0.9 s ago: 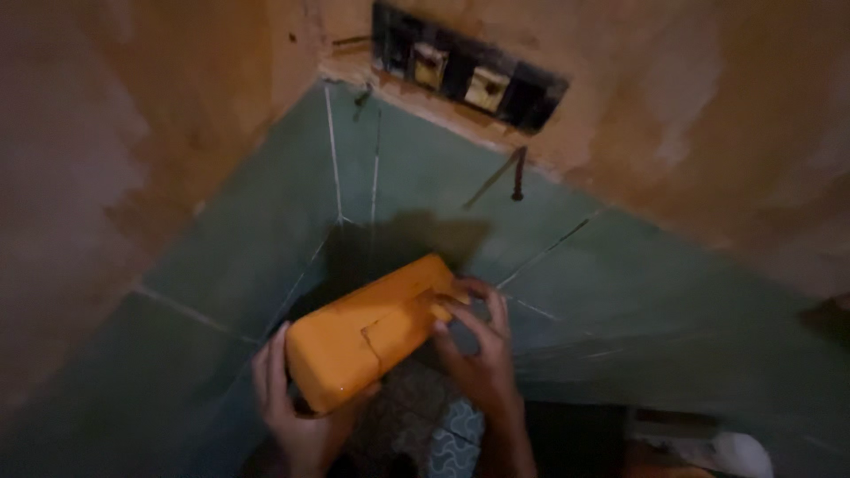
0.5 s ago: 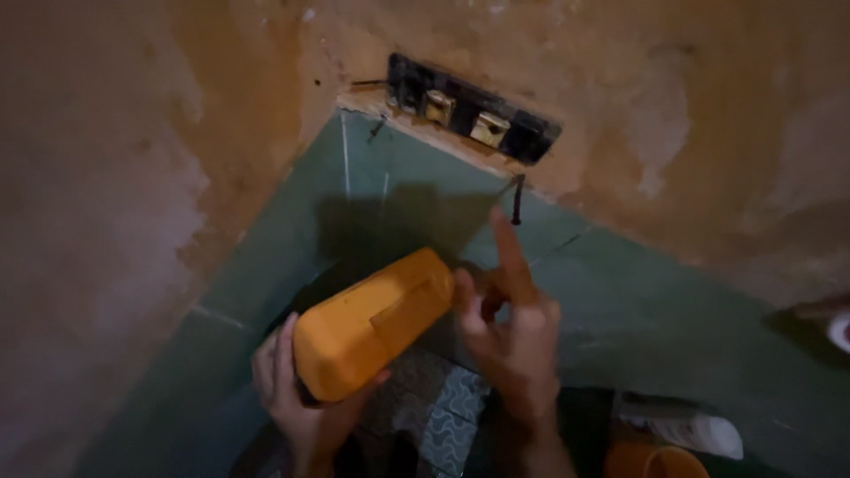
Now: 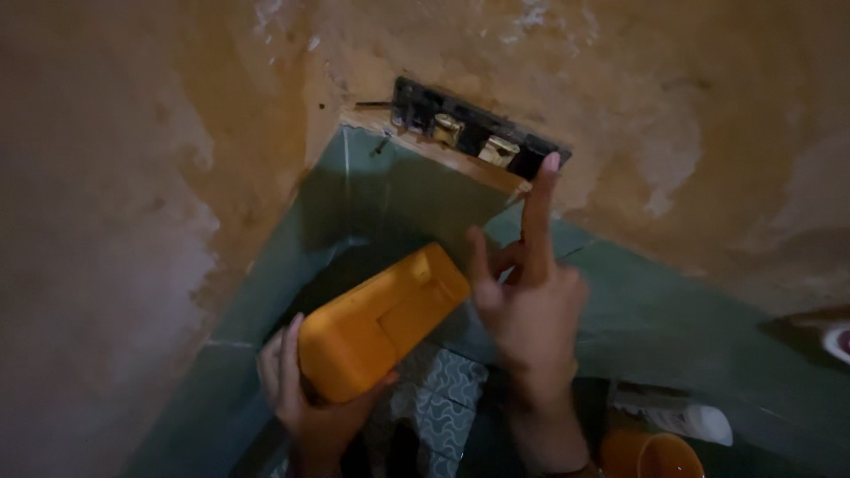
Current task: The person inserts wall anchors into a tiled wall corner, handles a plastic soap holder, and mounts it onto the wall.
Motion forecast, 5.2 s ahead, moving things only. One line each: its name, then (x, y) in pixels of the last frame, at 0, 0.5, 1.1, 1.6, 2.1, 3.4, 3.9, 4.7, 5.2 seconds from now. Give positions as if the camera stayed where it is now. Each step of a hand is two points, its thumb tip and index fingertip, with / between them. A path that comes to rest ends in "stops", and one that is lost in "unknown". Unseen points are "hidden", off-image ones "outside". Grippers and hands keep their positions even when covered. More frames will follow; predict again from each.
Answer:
orange plastic soap holder: (381, 321) (371, 344) (379, 382) (370, 402) (384, 396) (329, 382) (339, 391) (407, 278) (383, 193)
left hand: (396, 373)/(299, 317) (390, 405)/(274, 365) outside/(232, 456) outside outside outside/(238, 401) outside/(216, 426) (328, 468)/(180, 353) (330, 335)/(142, 240)
right hand: (474, 234)/(562, 160) (483, 286)/(544, 215) (441, 444)/(508, 388) (473, 455)/(521, 398) outside/(484, 410) outside/(409, 450) outside (565, 308)/(535, 275) (475, 342)/(530, 255)

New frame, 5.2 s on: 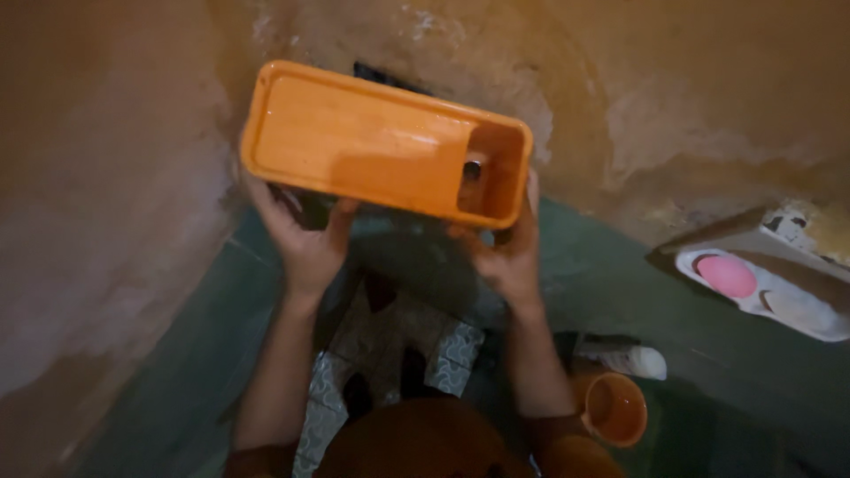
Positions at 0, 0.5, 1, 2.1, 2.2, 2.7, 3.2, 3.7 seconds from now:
orange plastic soap holder: (386, 143) (392, 111) (392, 81) (405, 96) (404, 100) (413, 134) stops
left hand: (354, 198)/(261, 146) (349, 149)/(242, 108) (360, 112)/(266, 52) (382, 135)/(362, 91) (380, 139)/(364, 88) (347, 172)/(312, 146) (401, 324)/(400, 291) (500, 424)/(503, 398)
right hand: (447, 231)/(480, 175) (446, 198)/(482, 161) (445, 165)/(478, 137) (452, 172)/(480, 144) (448, 175)/(478, 143) (456, 198)/(523, 166) (446, 317)/(471, 289) (502, 439)/(518, 413)

